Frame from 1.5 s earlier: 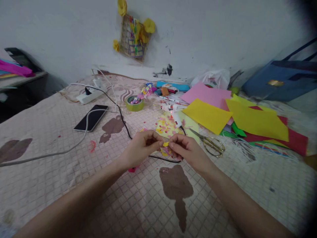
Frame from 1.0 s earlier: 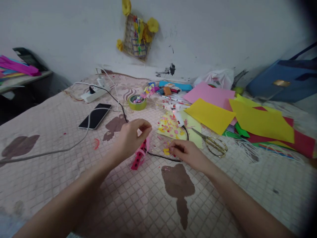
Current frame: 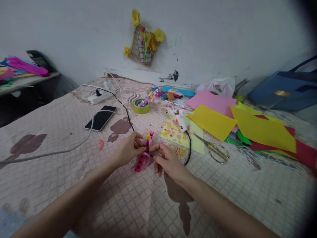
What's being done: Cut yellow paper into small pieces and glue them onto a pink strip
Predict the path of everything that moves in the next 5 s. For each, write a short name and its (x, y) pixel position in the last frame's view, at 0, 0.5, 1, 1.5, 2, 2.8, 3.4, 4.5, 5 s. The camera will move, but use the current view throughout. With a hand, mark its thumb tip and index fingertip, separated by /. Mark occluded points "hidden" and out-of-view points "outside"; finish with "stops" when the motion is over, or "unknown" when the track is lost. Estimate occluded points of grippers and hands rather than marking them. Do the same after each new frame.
pink paper strip craft: (144, 155) (152, 133) stops
small yellow paper piece: hidden hidden hidden (171, 142) (175, 148) (176, 152) stops
left hand: (146, 149)/(143, 140) (143, 140)/(141, 135) (150, 131)/(149, 126) (166, 143)/(171, 141) (174, 147)/(173, 146) (174, 152)/(175, 152) (173, 147)/(173, 149) (175, 150)/(173, 152) (176, 151)/(173, 154)
right hand: (154, 158)/(152, 152) (172, 135)/(171, 136) (168, 134)/(165, 134) (176, 146)/(175, 147) (179, 148)/(178, 154) (178, 153)/(180, 157) (177, 151)/(178, 155) (179, 152)/(176, 155) (179, 150)/(177, 158)

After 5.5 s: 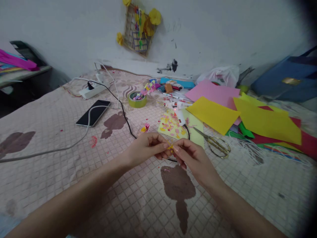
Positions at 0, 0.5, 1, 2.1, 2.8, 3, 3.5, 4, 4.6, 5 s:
white hot glue gun: (179, 116) (179, 116) (179, 116) hidden (185, 131) (186, 131) (186, 131) (186, 131) (184, 117) (183, 117)
small yellow paper piece: (170, 149) (170, 149) (172, 151) (151, 119) (152, 121) (152, 121) (152, 121) (151, 121) (134, 132) (137, 138)
left hand: (172, 146)/(169, 149) (169, 147)/(169, 146) (172, 154)/(174, 151) (151, 122)/(149, 124) (153, 123)/(150, 126) (153, 124)/(150, 126) (152, 123)/(150, 125) (152, 123)/(150, 125) (131, 134)/(132, 136) (133, 140)/(136, 143)

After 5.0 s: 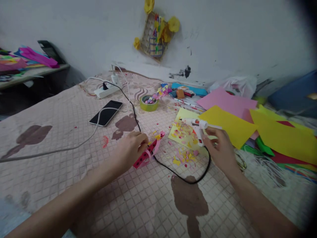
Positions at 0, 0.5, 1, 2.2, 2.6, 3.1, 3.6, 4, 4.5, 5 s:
pink paper strip craft: (150, 151) (150, 152) (151, 151) (151, 155) (150, 155) (151, 156) (156, 135) stops
left hand: (146, 144)/(148, 148) (146, 146)/(147, 148) (146, 147)/(147, 150) (148, 148)/(150, 152) (146, 149)/(150, 153) (145, 148)/(148, 150) (149, 152)/(153, 153) (158, 164)/(162, 165) (170, 160)/(172, 161) (176, 159)/(176, 158)
right hand: (203, 136)/(205, 129) (188, 153)/(184, 146) (160, 160)/(159, 157) (158, 158)/(157, 156) (158, 159)/(157, 157) (161, 158)/(160, 156) (188, 160)/(186, 161) (180, 165)/(179, 165) (182, 161)/(181, 164) (183, 160)/(183, 163)

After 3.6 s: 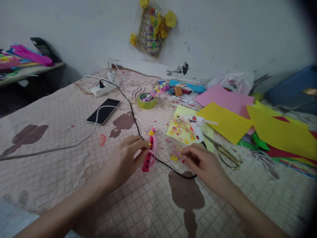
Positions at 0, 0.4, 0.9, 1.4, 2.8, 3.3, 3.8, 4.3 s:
small yellow paper piece: hidden hidden (172, 155) (175, 156) (179, 150) stops
left hand: (146, 149)/(150, 150) (155, 160)/(159, 162) (167, 156)/(169, 157) (173, 155)/(173, 154) (176, 151)/(179, 147) (178, 151)/(180, 149) stops
right hand: (185, 156)/(183, 157) (178, 161)/(177, 161) (179, 157)/(179, 160) (180, 156)/(180, 159) (184, 150)/(184, 155) stops

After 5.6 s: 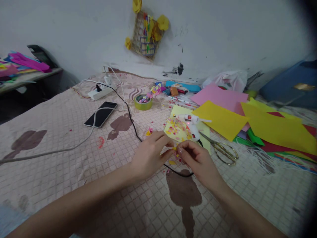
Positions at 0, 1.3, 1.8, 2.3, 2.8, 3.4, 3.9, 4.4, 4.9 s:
small yellow paper piece: (174, 149) (175, 149) (176, 150) (176, 149) (177, 149) (160, 131) (163, 139) (170, 146) (170, 147)
left hand: (172, 150)/(173, 149) (174, 147)/(174, 153) (176, 150)/(175, 154) (175, 150)/(174, 155) (175, 150)/(174, 154) (158, 134)/(157, 136) (162, 140)/(160, 143) (170, 148)/(168, 152) (170, 148)/(168, 153)
right hand: (179, 149)/(179, 153) (179, 149)/(177, 153) (179, 150)/(177, 153) (179, 150)/(177, 154) (179, 150)/(179, 154) (175, 158)/(174, 160) (175, 142)/(174, 143) (172, 146)/(172, 147) (172, 146)/(172, 149)

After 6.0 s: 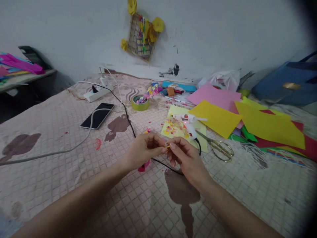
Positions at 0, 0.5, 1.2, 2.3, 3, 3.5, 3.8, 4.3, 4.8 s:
white hot glue gun: (188, 121) (188, 121) (188, 121) (188, 121) (188, 121) (189, 120) (186, 126) (176, 134) (175, 133)
small yellow paper piece: (168, 145) (168, 146) (169, 147) (169, 146) (143, 126) (141, 129) (141, 127) (144, 127) (144, 127)
left hand: (169, 151)/(165, 148) (168, 148)/(166, 148) (170, 152)/(167, 147) (165, 149)/(168, 150) (143, 129)/(142, 130) (141, 131)/(140, 135) (141, 128)/(140, 131) (144, 129)/(142, 133) (144, 130)/(142, 133)
right hand: (171, 144)/(169, 147) (171, 145)/(170, 146) (171, 147)/(170, 144) (172, 147)/(171, 143) (192, 132)/(198, 126) (184, 124)/(185, 125) (180, 134)/(179, 134) (172, 142)/(173, 144) (172, 142)/(173, 144)

